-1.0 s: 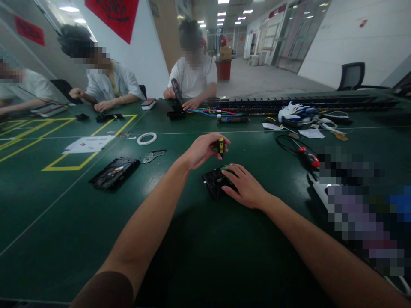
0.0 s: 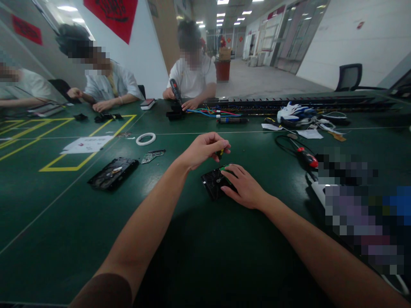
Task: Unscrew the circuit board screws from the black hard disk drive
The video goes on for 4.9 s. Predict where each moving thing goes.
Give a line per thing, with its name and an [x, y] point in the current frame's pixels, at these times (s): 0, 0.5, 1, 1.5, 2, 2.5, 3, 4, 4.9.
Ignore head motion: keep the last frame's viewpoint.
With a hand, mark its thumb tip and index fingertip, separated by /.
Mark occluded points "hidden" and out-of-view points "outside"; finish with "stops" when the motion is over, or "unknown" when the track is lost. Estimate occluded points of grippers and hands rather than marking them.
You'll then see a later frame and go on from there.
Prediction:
left hand: [230, 142]/[225, 146] [222, 134]/[228, 142] [227, 137]/[224, 140] [228, 140]/[222, 145] [228, 137]/[227, 143] [224, 136]/[229, 142] [228, 140]/[223, 144] [226, 140]/[226, 143] [223, 136]/[229, 141]

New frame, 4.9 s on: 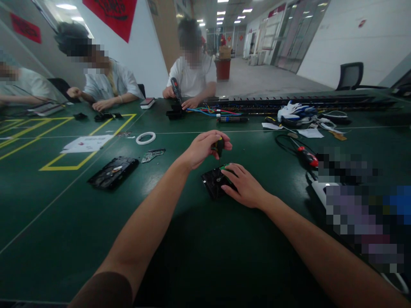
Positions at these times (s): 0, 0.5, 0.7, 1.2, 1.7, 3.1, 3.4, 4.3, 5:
left hand: [223, 136]/[229, 140] [233, 145]/[223, 144] [230, 141]/[222, 143] [225, 139]/[231, 139] [229, 141]/[225, 142] [228, 145]/[227, 142] [231, 146]/[220, 144] [219, 141]/[226, 137] [229, 144]/[218, 142]

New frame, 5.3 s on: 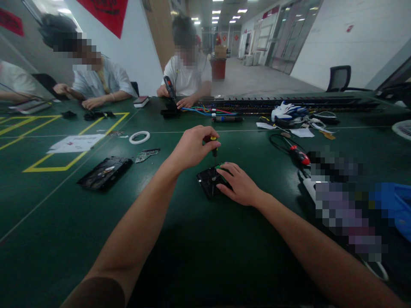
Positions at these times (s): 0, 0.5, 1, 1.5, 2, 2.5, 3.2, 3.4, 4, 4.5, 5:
left hand: [219, 143]/[218, 139] [216, 142]/[221, 137] [222, 144]/[216, 141] [214, 142]/[225, 135] [226, 147]/[216, 143] [220, 144]/[217, 140] [214, 142]/[226, 131] [221, 145]/[229, 135] [220, 143]/[221, 136] [217, 141]/[224, 133] [222, 143]/[221, 137]

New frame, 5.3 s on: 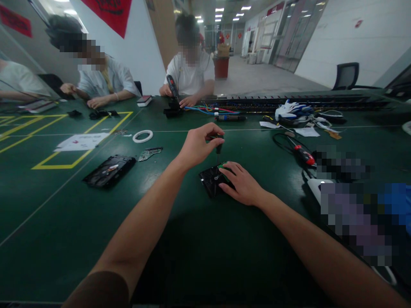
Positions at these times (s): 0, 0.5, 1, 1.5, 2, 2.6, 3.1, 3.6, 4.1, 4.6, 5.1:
left hand: [223, 140]/[224, 135] [219, 139]/[229, 132] [222, 140]/[230, 138] [226, 143]/[223, 140] [223, 142]/[227, 137] [223, 142]/[224, 136] [222, 143]/[223, 137] [223, 145]/[225, 137] [226, 145]/[217, 139] [220, 143]/[225, 135] [224, 144]/[224, 137]

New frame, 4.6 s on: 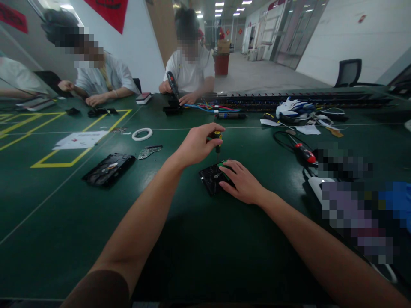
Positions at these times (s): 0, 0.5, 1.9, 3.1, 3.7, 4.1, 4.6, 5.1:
left hand: [220, 140]/[225, 132] [224, 142]/[224, 135] [228, 141]/[224, 135] [222, 136]/[231, 125] [228, 141]/[225, 137] [226, 133]/[231, 124] [229, 139]/[231, 138] [231, 137]/[230, 138]

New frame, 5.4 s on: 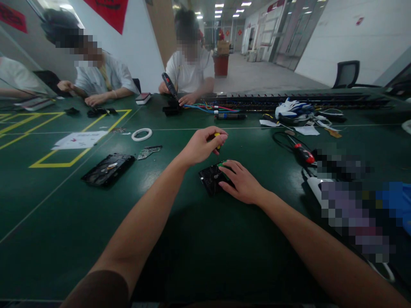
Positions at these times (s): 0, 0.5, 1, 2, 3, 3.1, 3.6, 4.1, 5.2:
left hand: [228, 136]/[229, 136] [233, 139]/[226, 145] [222, 131]/[227, 143] [227, 133]/[223, 140] [227, 131]/[227, 137] [227, 131]/[227, 139] [222, 132]/[220, 137] [230, 138]/[218, 143] [228, 135]/[217, 144]

